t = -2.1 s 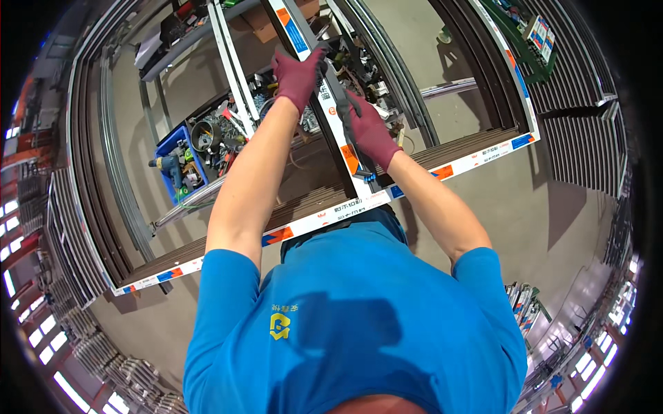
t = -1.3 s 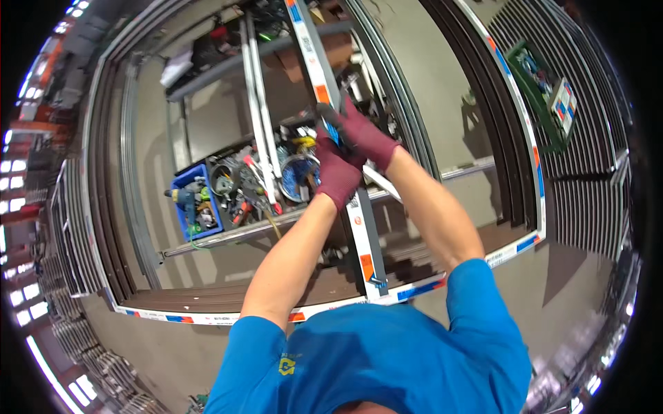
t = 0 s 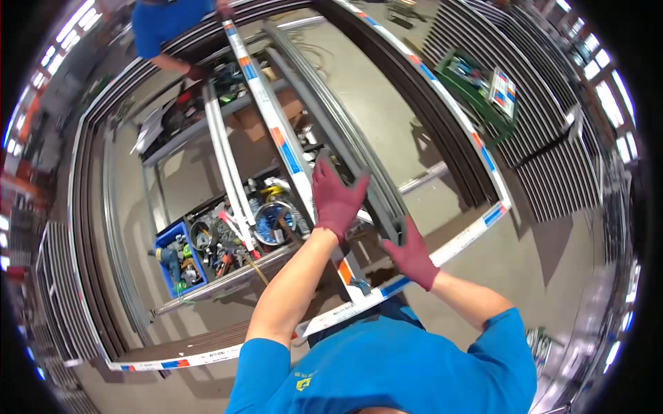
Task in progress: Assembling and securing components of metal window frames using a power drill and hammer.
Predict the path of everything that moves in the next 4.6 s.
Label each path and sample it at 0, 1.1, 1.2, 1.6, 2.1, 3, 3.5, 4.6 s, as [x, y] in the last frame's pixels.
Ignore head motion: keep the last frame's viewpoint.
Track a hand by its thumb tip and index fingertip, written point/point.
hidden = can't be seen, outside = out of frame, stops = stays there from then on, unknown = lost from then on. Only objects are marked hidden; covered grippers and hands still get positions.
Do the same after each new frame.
long dark gray metal strip: [329, 129] [464, 112] [459, 109] [456, 104] [435, 91] hidden hidden [489, 137]
wooden-handled hammer: [287, 230] [287, 230] [287, 230] [287, 230] [287, 230] [287, 230] [286, 224] [549, 202]
left hand: [362, 172]/[321, 153] [450, 119]/[439, 121] [452, 120]/[433, 121] [461, 127]/[429, 121] [430, 97]/[405, 96] [278, 235]/[270, 233] [284, 241]/[273, 235] [496, 179]/[481, 168]
right hand: [385, 241]/[395, 223] [492, 191]/[486, 179] [479, 197]/[483, 179] [481, 196]/[484, 182] [478, 199]/[482, 184] [373, 218]/[369, 218] [297, 239]/[303, 239] [542, 203]/[536, 199]

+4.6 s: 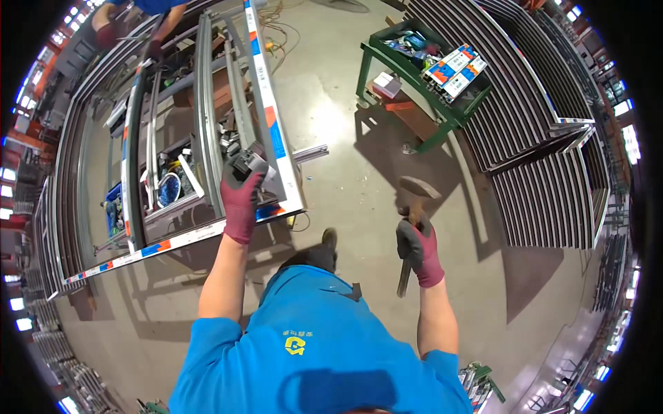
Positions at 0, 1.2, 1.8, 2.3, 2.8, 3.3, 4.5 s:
wooden-handled hammer: [412, 226] [319, 18] [279, 0] outside [233, 21] [218, 28] [218, 27]
small silver metal block: [247, 164] [229, 141] [225, 29] [246, 26] stops
left hand: [257, 169]/[247, 155] [224, 140]/[224, 143] [220, 28]/[221, 32] [245, 24]/[245, 31] [243, 19]/[242, 27] [249, 18]/[246, 31] [250, 15]/[250, 30]
right hand: [404, 223]/[402, 215] [303, 3]/[303, 12] outside/[258, 5] outside [224, 12]/[228, 14] [211, 18]/[216, 20] [210, 24]/[216, 25]

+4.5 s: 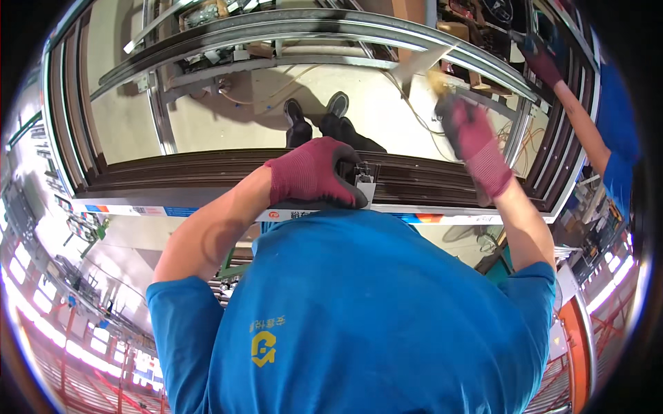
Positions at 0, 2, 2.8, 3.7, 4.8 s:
short aluminum profile with printed film: hidden [205, 331] [267, 307] [238, 356] [112, 328]
left hand: [356, 209]/[353, 172] [143, 167]/[131, 168] [280, 287]/[283, 282] [243, 315]/[245, 312] [122, 300]/[122, 297]
right hand: [446, 105]/[437, 113] outside [175, 271]/[171, 272] [222, 319]/[218, 319] [129, 247]/[115, 254]

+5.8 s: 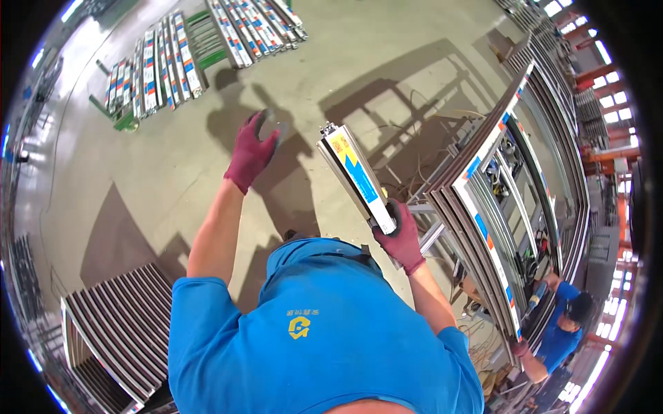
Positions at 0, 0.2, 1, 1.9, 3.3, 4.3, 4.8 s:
short aluminum profile with printed film: [358, 182] [386, 190] [419, 197] [363, 179] [370, 206] [387, 205] [384, 208]
pneumatic screwdriver: [384, 202] [384, 202] [384, 202] [421, 215] [423, 216] [430, 223] hidden
left hand: [274, 127]/[268, 123] [351, 147]/[350, 119] [370, 198]/[378, 181] [270, 148]/[291, 124] [271, 207]/[285, 190] [293, 219]/[301, 199] [295, 217]/[298, 198]
right hand: [376, 229]/[388, 202] [386, 233]/[403, 207] [388, 241]/[409, 216] [421, 246]/[426, 239] [412, 217]/[409, 214] [428, 226]/[442, 223] [434, 221]/[441, 217]

